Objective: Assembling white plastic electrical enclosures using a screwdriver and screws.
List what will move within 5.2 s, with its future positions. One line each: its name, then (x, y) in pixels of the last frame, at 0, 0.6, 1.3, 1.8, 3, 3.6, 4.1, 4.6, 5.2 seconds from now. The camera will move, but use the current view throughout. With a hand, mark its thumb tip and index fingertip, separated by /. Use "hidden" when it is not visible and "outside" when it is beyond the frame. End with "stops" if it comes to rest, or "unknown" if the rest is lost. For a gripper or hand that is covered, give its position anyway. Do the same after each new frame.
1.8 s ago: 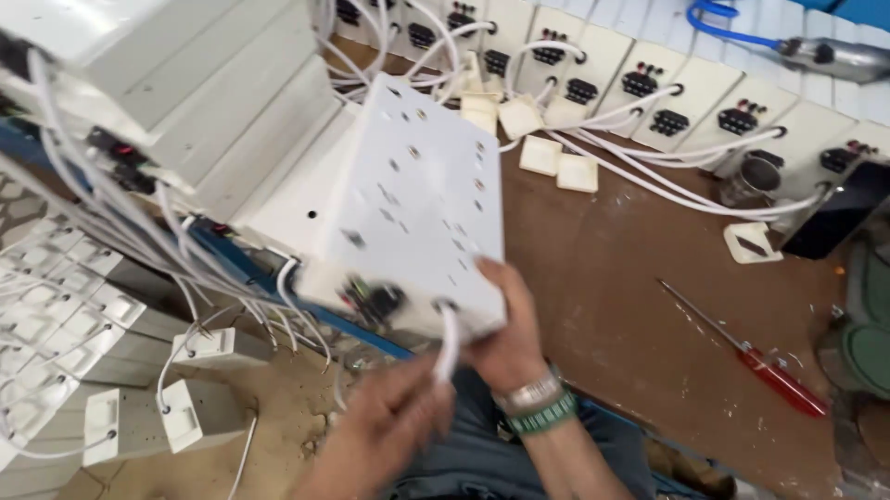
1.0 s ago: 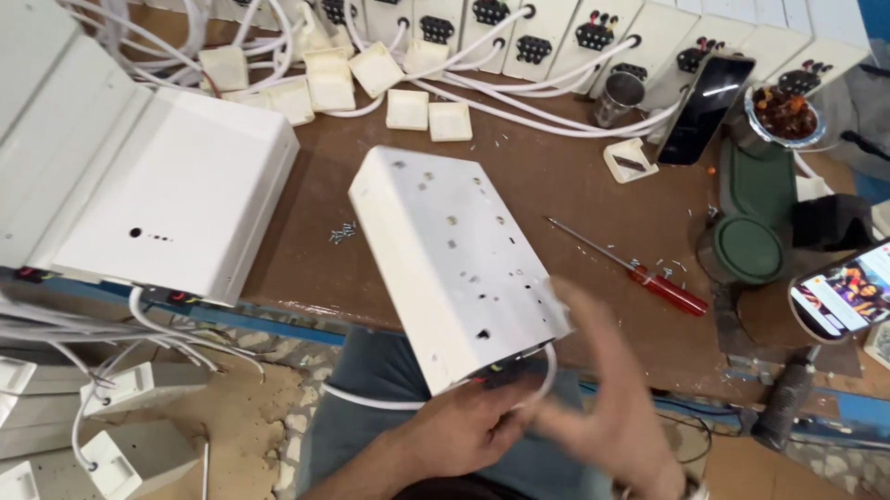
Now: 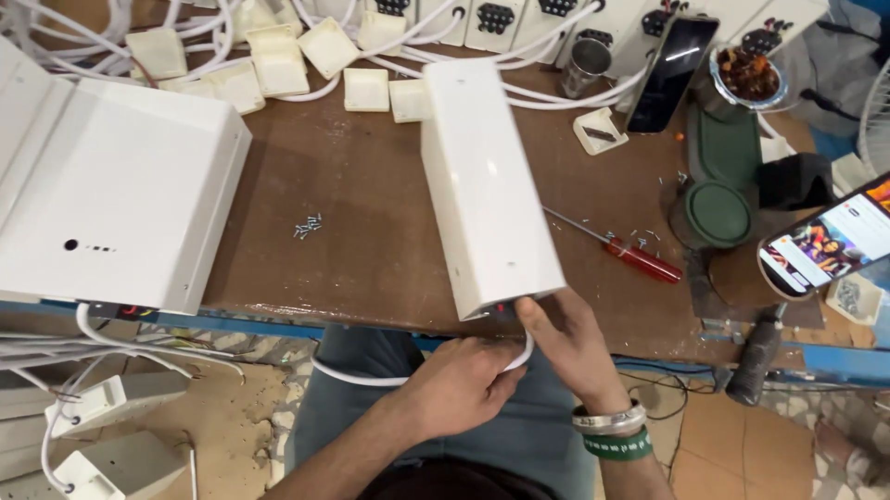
white enclosure with cable: (487, 187) (486, 185) (480, 190) (495, 200) (504, 174) (504, 174) (443, 166) (447, 175) (447, 175)
small cream plastic terminal cover: (409, 100) (409, 100) (409, 100) (409, 100) (400, 192) (417, 325) (425, 332) (500, 355) (529, 353)
left hand: (519, 377)/(512, 368) (331, 356)/(334, 343) (442, 381)/(445, 368) (469, 405)/(478, 372) (387, 227)/(379, 218) (392, 337)/(406, 332) (400, 346)/(414, 337) (454, 365)/(475, 354) (472, 353)/(479, 314)
right hand: (526, 302)/(521, 292) (524, 296)/(525, 267) (523, 306)/(521, 278) (467, 310)/(538, 277) (567, 458)/(643, 373) (472, 298)/(556, 250) (441, 279)/(506, 231) (511, 370)/(511, 334) (524, 383)/(531, 363)

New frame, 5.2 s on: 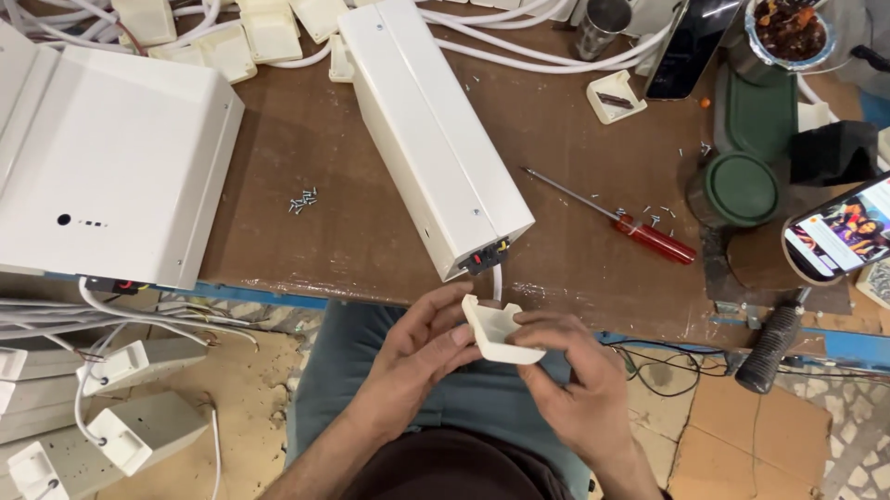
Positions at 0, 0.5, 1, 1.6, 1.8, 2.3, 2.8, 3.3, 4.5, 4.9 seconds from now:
small cream plastic terminal cover: (501, 332) (476, 373) (348, 304) hidden hidden hidden (290, 313) (298, 332) (351, 297) (408, 297)
red-handled screwdriver: (623, 222) (623, 222) (627, 229) (591, 295) (590, 303) (649, 322) (507, 388) (486, 380) (542, 404) (551, 434)
small silver screw: hidden hidden hidden hidden hidden hidden (322, 260) (341, 280) (434, 258) (448, 284)
left hand: (461, 329)/(472, 289) (461, 346)/(495, 327) (345, 296)/(359, 274) (291, 210)/(284, 205) (283, 200)/(285, 201) (287, 201)/(269, 186) (318, 269)/(317, 259) (317, 280)/(332, 276) (307, 259)/(366, 258) (363, 259)/(423, 259)
right hand: (515, 360)/(522, 341) (486, 392)/(474, 369) (639, 253)/(641, 214) (604, 310)/(610, 287) (602, 315)/(608, 296) (655, 343)/(643, 324) (549, 396)/(537, 367) (518, 388)/(515, 359) (557, 422)/(552, 391) (560, 448)/(561, 423)

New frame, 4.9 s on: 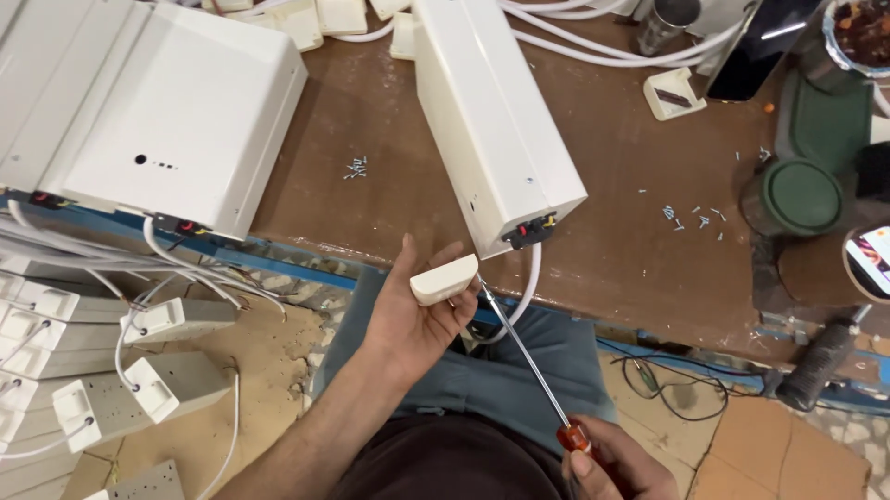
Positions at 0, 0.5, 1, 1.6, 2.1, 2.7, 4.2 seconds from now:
small cream plastic terminal cover: (444, 281) (489, 298) (545, 286) (543, 247) stops
red-handled screwdriver: (572, 435) (598, 443) (646, 436) (647, 399) (648, 399) (660, 398) (657, 402)
left hand: (402, 240)/(460, 247) (447, 252)/(494, 269) (481, 247)/(537, 260) (480, 224)/(556, 226) (476, 229)/(555, 227) (496, 242)/(563, 232) (495, 251)/(558, 243)
right hand: (578, 452)/(579, 427) (592, 462)/(608, 427) (649, 454)/(663, 437) (648, 418)/(662, 398) (648, 420)/(657, 400) (661, 419)/(672, 397) (667, 430)/(658, 418)

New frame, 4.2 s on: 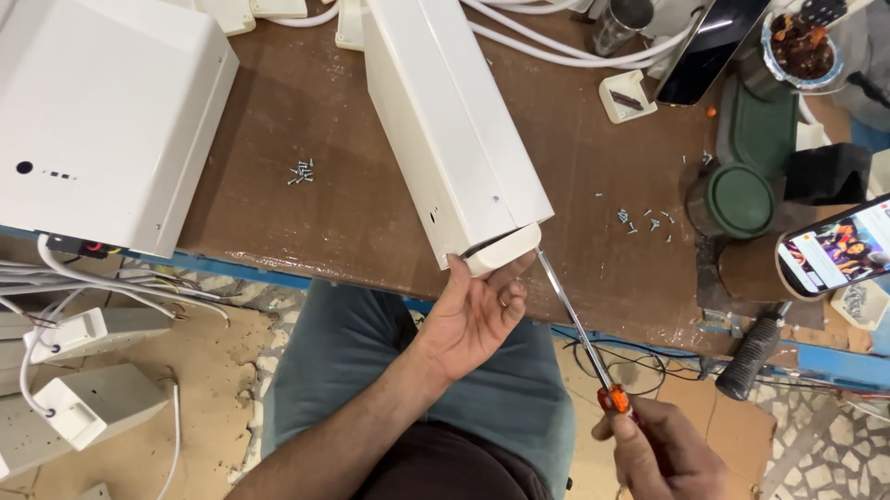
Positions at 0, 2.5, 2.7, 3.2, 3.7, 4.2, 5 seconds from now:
red-handled screwdriver: (613, 399) hidden (555, 429) (561, 432) (573, 427) (573, 418) (578, 428)
small silver screw: hidden (451, 304) (461, 296) (468, 297) (480, 287) (486, 289) (494, 292)
left hand: (453, 253)/(518, 243) (432, 304)/(437, 285) (443, 293)/(456, 293) (453, 286)/(465, 292) (469, 278)/(492, 281) (485, 256)/(508, 265) (474, 279)/(489, 279)

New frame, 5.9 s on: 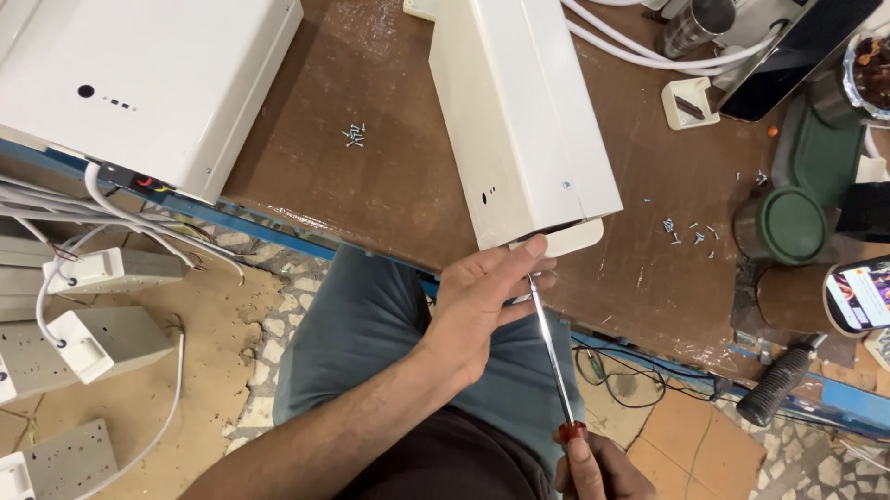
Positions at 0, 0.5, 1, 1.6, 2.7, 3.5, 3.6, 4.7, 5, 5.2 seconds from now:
small cream plastic terminal cover: (563, 239) (562, 245) (544, 237) (540, 239) (587, 258) stops
red-handled screwdriver: (572, 432) (575, 423) (585, 403) (587, 406) (566, 427) (571, 432) (563, 431) (570, 421) (566, 418) (574, 409)
left hand: (531, 247)/(547, 264) (538, 258)/(551, 273) (534, 251)/(535, 256) (535, 249)/(534, 253) (546, 308)/(564, 321) outside outside outside (594, 16)/(557, 5) (587, 18)/(550, 15)
right hand: (578, 436)/(563, 439) (575, 431)/(573, 427) (586, 421)/(604, 406) (583, 415)/(601, 407) (580, 447)/(573, 436) (566, 453)/(563, 434) (565, 451)/(566, 433) (586, 438)/(556, 427) (579, 433)/(546, 420) (599, 418)/(591, 403)

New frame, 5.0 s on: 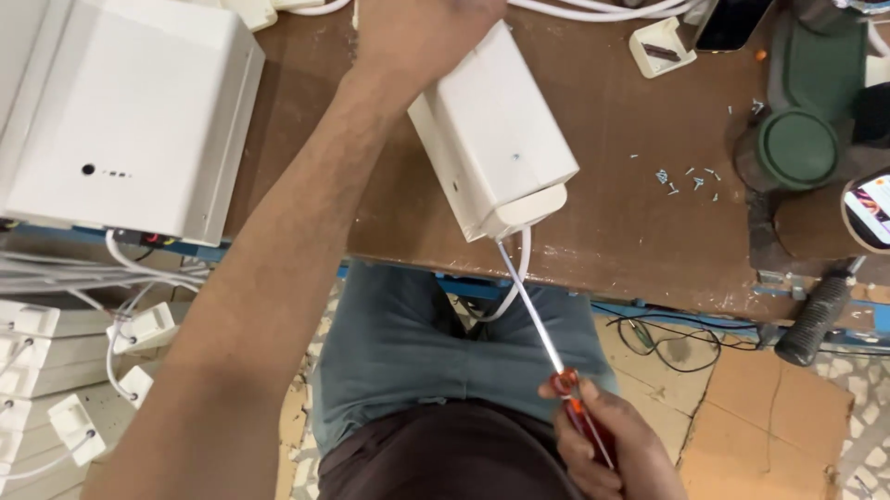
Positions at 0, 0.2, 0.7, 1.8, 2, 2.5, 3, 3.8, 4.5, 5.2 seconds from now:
red-handled screwdriver: (565, 381) (571, 371) (569, 381) (645, 374) (639, 380) (642, 371) (651, 378) stops
right hand: (577, 392)/(547, 386) (593, 375)/(590, 362) (574, 390)/(544, 392) (669, 387)/(640, 392) (669, 378)/(640, 381) (648, 388)/(635, 377) (666, 383)/(646, 374) (648, 386)/(648, 366) (670, 375)/(641, 385) (653, 391)/(643, 363)

